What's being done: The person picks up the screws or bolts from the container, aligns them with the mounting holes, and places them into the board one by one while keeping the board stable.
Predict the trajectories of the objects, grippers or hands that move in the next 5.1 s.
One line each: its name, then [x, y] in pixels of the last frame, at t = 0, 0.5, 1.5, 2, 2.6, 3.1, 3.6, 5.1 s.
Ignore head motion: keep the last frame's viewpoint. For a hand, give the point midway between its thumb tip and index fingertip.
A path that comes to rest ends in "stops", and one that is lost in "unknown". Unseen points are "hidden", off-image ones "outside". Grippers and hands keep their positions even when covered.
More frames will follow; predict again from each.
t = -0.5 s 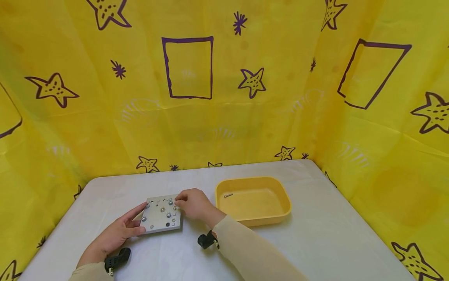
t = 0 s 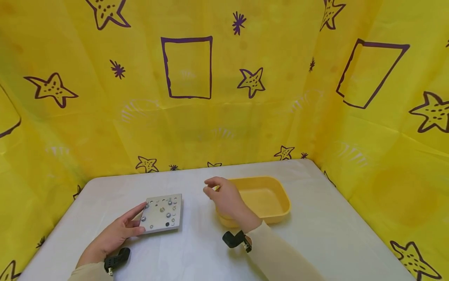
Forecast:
small metal bolt: [228, 195] [228, 195] hidden hidden hidden [235, 193] [225, 178] [157, 202]
right hand: [200, 188] [222, 193] [222, 206] [222, 209] [226, 209] [229, 199] [221, 175] [152, 200]

